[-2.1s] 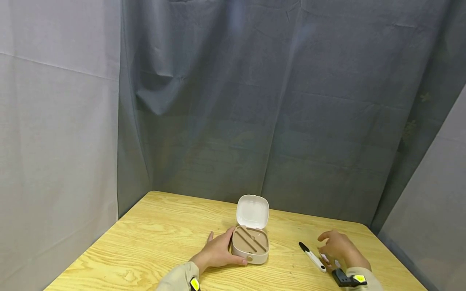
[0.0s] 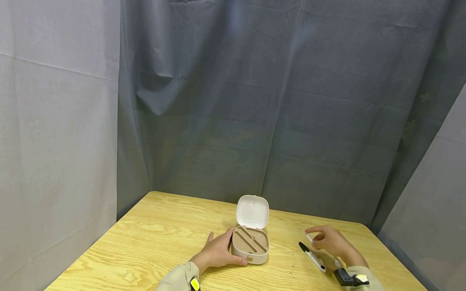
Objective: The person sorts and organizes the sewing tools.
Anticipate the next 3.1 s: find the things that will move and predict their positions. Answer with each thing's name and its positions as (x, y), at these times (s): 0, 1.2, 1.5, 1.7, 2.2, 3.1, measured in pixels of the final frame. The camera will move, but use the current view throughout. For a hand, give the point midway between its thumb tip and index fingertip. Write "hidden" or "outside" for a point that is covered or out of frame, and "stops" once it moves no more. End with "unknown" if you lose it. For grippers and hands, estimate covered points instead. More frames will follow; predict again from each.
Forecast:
small white and pink seam ripper: (311, 240) (300, 227) (295, 225) (291, 223) (282, 224) (255, 231)
right hand: (313, 235) (302, 224) (297, 222) (293, 221) (284, 220) (260, 228)

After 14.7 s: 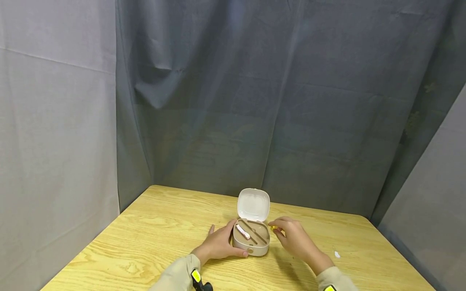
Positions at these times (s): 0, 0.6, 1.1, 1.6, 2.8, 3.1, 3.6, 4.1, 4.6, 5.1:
yellow needle threader: (275, 228) (261, 231) (252, 235) (249, 238) stops
right hand: (277, 226) (262, 231) (256, 233) (253, 235) (254, 238) (255, 238) (255, 238) (255, 237) (260, 230) (268, 222)

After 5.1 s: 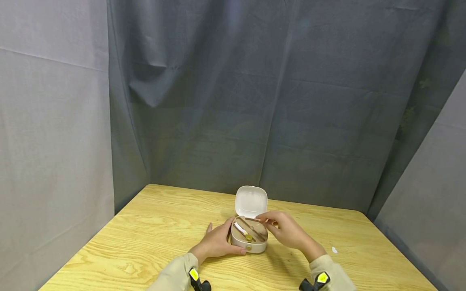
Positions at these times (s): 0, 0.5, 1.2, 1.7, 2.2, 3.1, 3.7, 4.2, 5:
white thread snips with black cap: (311, 245) (311, 245) (311, 245) (311, 245) (310, 244) (310, 243) (310, 242) (308, 236) (300, 226)
right hand: (266, 219) (283, 210) (301, 218) (307, 231) (307, 237) (309, 236) (310, 235) (309, 229) (300, 220)

